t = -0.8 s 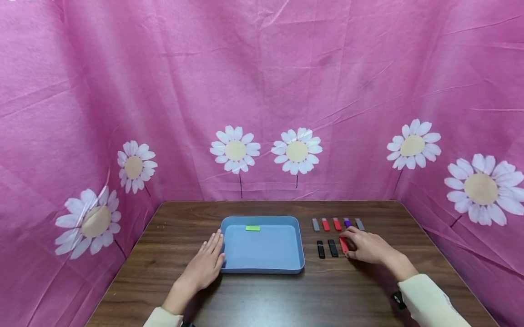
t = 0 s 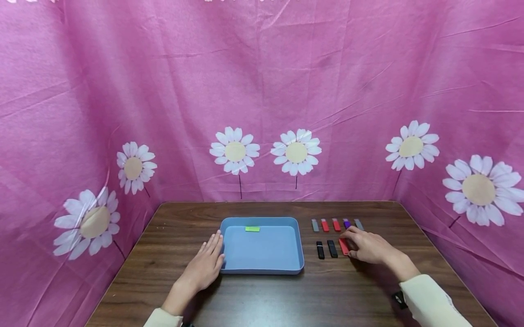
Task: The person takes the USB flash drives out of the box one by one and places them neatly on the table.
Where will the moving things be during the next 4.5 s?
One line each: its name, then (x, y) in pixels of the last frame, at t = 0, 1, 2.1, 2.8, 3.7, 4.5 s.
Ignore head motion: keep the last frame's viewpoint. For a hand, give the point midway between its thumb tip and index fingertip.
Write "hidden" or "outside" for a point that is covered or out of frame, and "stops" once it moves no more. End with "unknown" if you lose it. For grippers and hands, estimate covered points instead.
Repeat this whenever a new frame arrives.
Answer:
right hand: (351, 249) (337, 239) (291, 228) (274, 229) (263, 234) (259, 239)

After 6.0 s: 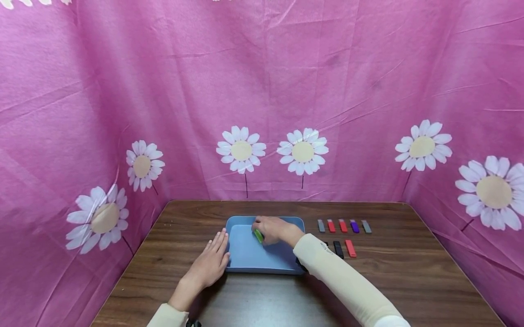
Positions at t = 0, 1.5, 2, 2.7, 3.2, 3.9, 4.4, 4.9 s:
green USB flash drive: (259, 236) (272, 233) (285, 231) (311, 232) (331, 234) (359, 241) (363, 247) (364, 249)
right hand: (262, 240) (276, 237) (289, 236) (316, 235) (338, 236) (366, 244) (370, 250) (371, 254)

